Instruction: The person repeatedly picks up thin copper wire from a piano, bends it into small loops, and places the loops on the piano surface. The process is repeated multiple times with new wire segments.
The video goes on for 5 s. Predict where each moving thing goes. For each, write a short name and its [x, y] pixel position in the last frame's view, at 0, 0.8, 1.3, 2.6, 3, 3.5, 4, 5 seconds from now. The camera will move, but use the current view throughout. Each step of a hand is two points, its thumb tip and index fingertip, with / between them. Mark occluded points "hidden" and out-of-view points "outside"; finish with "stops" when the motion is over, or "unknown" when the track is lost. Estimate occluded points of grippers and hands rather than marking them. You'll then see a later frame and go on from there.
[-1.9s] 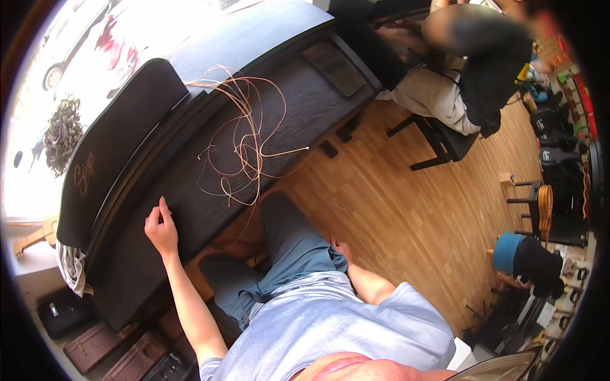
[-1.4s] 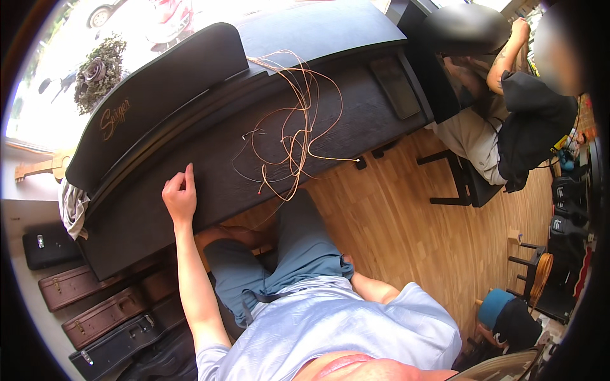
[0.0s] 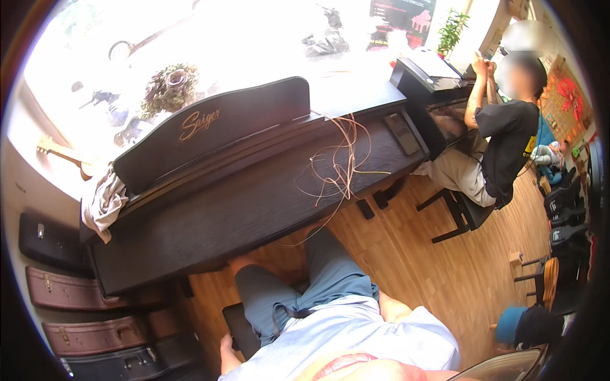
tangled bundle of copper wires: [343, 162] [343, 162] [343, 162] [343, 162] [343, 162] [350, 167] [343, 159] [335, 145]
left hand: [227, 332]/[236, 337] [224, 331]/[234, 335] [225, 332]/[234, 337] [216, 328]/[224, 334] stops

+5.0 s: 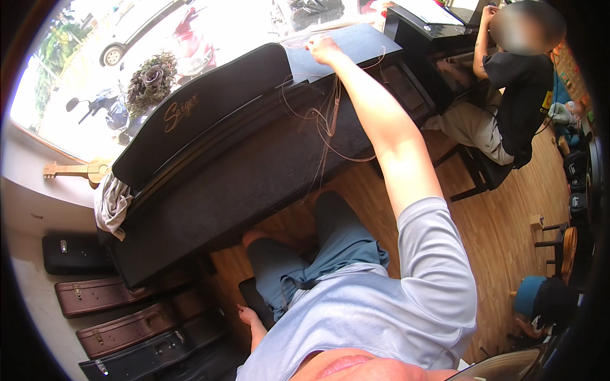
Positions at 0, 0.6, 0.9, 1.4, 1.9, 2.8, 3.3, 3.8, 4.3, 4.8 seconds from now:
tangled bundle of copper wires: [329, 107] [331, 125] [332, 128] [337, 123] [335, 123] stops
left hand: [236, 303]/[243, 308] [222, 290]/[222, 292] [218, 264]/[215, 264] [230, 261]/[227, 260] [241, 279]/[240, 281] [240, 279]/[237, 282] [241, 278]/[239, 281] [238, 280]/[240, 282] [227, 246]/[228, 247] [300, 70]/[293, 70]
right hand: [305, 44]/[307, 46] [303, 64]/[310, 58] [304, 69]/[312, 61] [307, 61]/[320, 48] [407, 100]/[420, 85] [401, 108]/[416, 86] [403, 96]/[415, 82] [377, 46]/[380, 45] [306, 58]/[315, 57] [305, 67]/[313, 62]

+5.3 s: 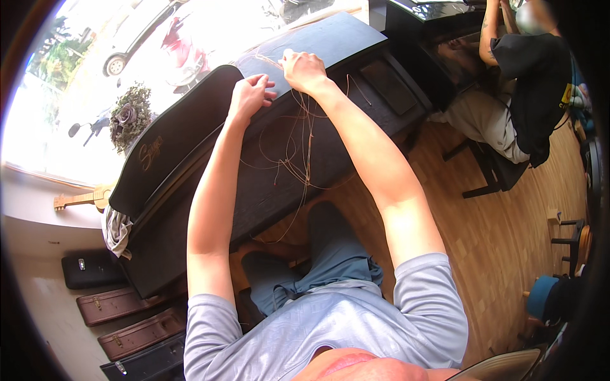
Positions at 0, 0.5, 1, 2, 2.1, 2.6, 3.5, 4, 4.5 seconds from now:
tangled bundle of copper wires: [302, 138] [307, 135] [306, 135] [317, 133] [316, 134] [302, 145] [285, 108] [289, 117] [291, 115]
single thin copper wire: hidden hidden hidden hidden hidden [260, 162] [173, 245] [196, 337] [173, 323]
left hand: [266, 76]/[269, 78] [273, 64]/[273, 65] [255, 65]/[262, 65] [189, 57]/[208, 48] [190, 58]/[209, 50] [279, 81]/[276, 72] [136, 314]/[144, 319] [159, 339]/[167, 339] [167, 329]/[174, 327]
right hand: [285, 64]/[290, 63] [279, 69]/[287, 67] [280, 60]/[283, 67] [302, 58]/[299, 66] [300, 59]/[297, 68] [281, 62]/[277, 71] [274, 52]/[277, 55] [265, 50]/[269, 52] [268, 61]/[274, 56]

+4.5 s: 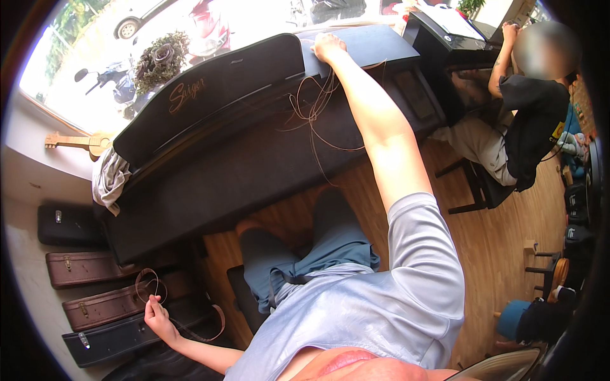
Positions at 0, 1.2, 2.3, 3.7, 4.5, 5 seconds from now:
tangled bundle of copper wires: [319, 100] [328, 118] stops
single thin copper wire: [157, 291] [176, 266] [195, 216] [174, 211] [184, 267] [241, 234]
left hand: [150, 297]/[158, 297] [160, 276]/[169, 277] [172, 225]/[186, 225] [158, 207]/[170, 203] [152, 260]/[155, 267] [247, 240]/[243, 225]
right hand: [315, 46]/[320, 43] [307, 59]/[318, 36] [227, 216]/[226, 218] [259, 217]/[257, 205] [258, 259]/[277, 259] [253, 231]/[262, 243]

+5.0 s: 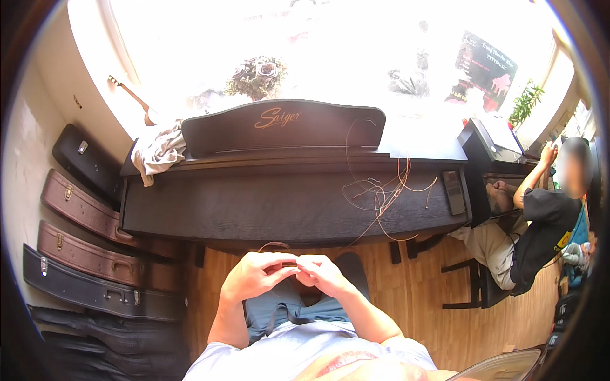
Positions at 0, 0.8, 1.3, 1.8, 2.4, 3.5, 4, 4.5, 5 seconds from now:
single thin copper wire: [288, 263] [304, 254] [294, 281] [302, 256] [289, 269] [291, 263] [295, 274] [299, 258] [298, 236]
left hand: [293, 269]/[295, 256] [300, 262]/[302, 255] [280, 278]/[282, 272] [295, 261]/[295, 256] [279, 266]/[277, 262] [296, 272]/[295, 267] [293, 274]/[289, 259] [296, 254]/[300, 263] [290, 234]/[291, 239]
right hand: [299, 263]/[300, 277] [305, 236]/[294, 231] [303, 287]/[302, 304] [304, 254]/[289, 242] [304, 275]/[295, 285] [295, 264]/[293, 263] [300, 274]/[301, 287] [304, 254]/[300, 260] [314, 239]/[310, 234]

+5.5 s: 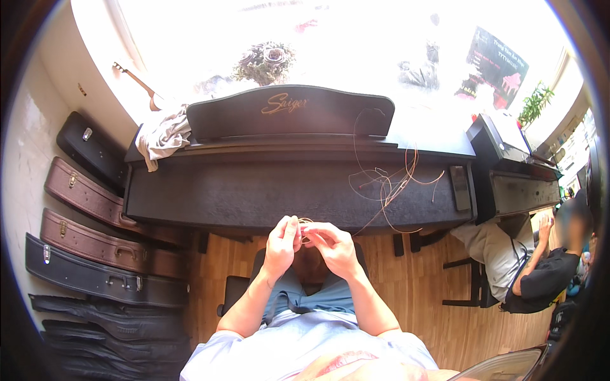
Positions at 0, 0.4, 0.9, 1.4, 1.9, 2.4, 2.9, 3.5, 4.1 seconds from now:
single thin copper wire: [303, 229] [306, 230] [304, 242] [308, 241] [299, 239] [309, 245] [311, 236] [299, 231] [313, 237]
left hand: [292, 219]/[296, 234] [290, 216]/[292, 233] [298, 236]/[298, 238] [295, 234]/[299, 248] [287, 225]/[287, 240] [299, 242]/[300, 249] [294, 235]/[301, 250] [289, 222]/[290, 234] [315, 251]/[316, 247]
right hand: [310, 236]/[307, 228] [312, 241]/[308, 230] [320, 250]/[312, 247] [317, 251]/[316, 243] [311, 246]/[309, 242] [317, 251]/[315, 244] [318, 242]/[325, 230] [311, 239]/[307, 237] [319, 232]/[318, 226]

